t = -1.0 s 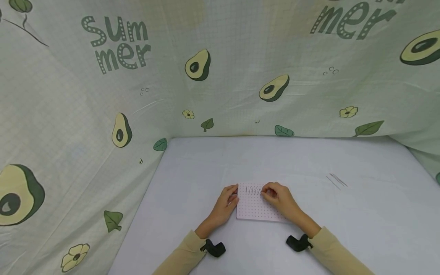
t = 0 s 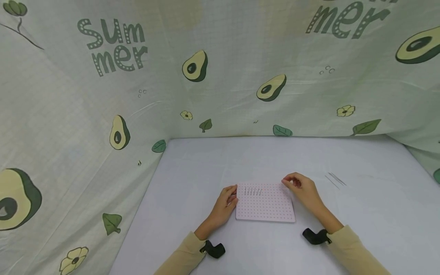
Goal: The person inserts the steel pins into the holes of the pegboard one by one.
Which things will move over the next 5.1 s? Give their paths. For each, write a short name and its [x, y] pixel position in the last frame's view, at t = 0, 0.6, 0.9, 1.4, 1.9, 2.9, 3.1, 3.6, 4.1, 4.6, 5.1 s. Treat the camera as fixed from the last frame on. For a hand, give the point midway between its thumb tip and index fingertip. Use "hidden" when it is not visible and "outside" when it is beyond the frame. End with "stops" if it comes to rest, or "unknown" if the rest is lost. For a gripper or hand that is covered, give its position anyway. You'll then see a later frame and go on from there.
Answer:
thin steel pin: [332, 182] hidden hidden hidden hidden [330, 180] [330, 180] [330, 180] [330, 179] [327, 174] [321, 175]
right hand: [287, 183] [310, 177] [319, 176] [331, 176] [338, 178] [339, 182] [339, 183] [338, 184] [338, 181] [335, 176] [327, 176]

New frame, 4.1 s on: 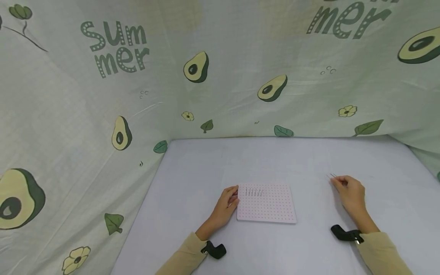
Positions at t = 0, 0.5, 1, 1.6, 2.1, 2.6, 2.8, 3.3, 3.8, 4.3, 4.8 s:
thin steel pin: [331, 180] [328, 175] [322, 176] [308, 179] [297, 181] [282, 186] [276, 188] [269, 191] [266, 192] stops
right hand: [340, 182] [336, 177] [328, 177] [315, 178] [303, 180] [287, 187] [281, 189] [273, 193] [269, 194] stops

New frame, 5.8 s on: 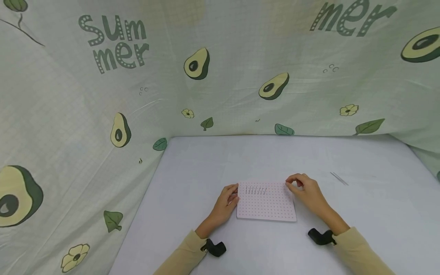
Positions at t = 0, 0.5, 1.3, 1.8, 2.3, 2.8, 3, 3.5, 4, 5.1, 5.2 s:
right hand: [290, 186] [311, 180] [339, 178] [345, 181] stops

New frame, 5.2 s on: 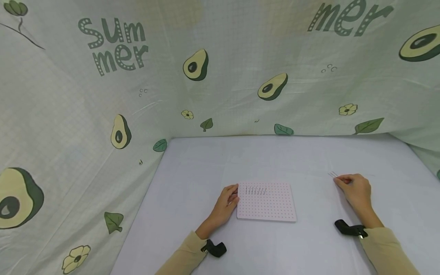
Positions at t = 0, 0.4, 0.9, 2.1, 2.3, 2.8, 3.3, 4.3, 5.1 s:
thin steel pin: [334, 178] [334, 178] [334, 178] [326, 171] [320, 172] [306, 177] [287, 184] [268, 190] [268, 190]
right hand: [343, 182] [343, 182] [343, 182] [333, 173] [327, 174] [312, 179] [292, 187] [272, 193] [271, 193]

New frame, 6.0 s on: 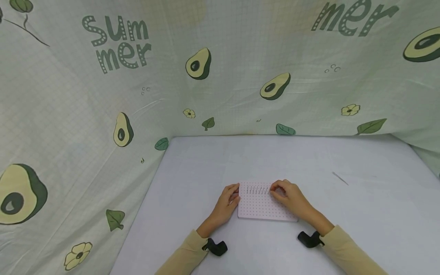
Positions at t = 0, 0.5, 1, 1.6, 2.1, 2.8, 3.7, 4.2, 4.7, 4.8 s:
right hand: [274, 194] [284, 190] [307, 181] [336, 173] [345, 175] [347, 179] [346, 181] [345, 180] [346, 175] [344, 174]

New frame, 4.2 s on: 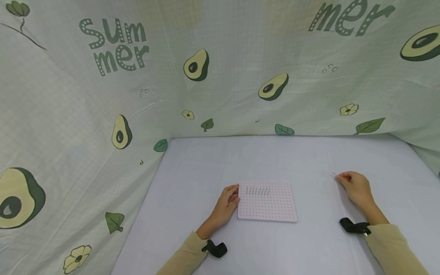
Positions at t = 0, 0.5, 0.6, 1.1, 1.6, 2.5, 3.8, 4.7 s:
thin steel pin: [335, 178] [336, 173] [335, 172] [324, 172] [311, 177] [281, 186] [272, 190] [271, 191]
right hand: [345, 180] [345, 175] [343, 174] [331, 173] [317, 177] [287, 187] [276, 192] [276, 194]

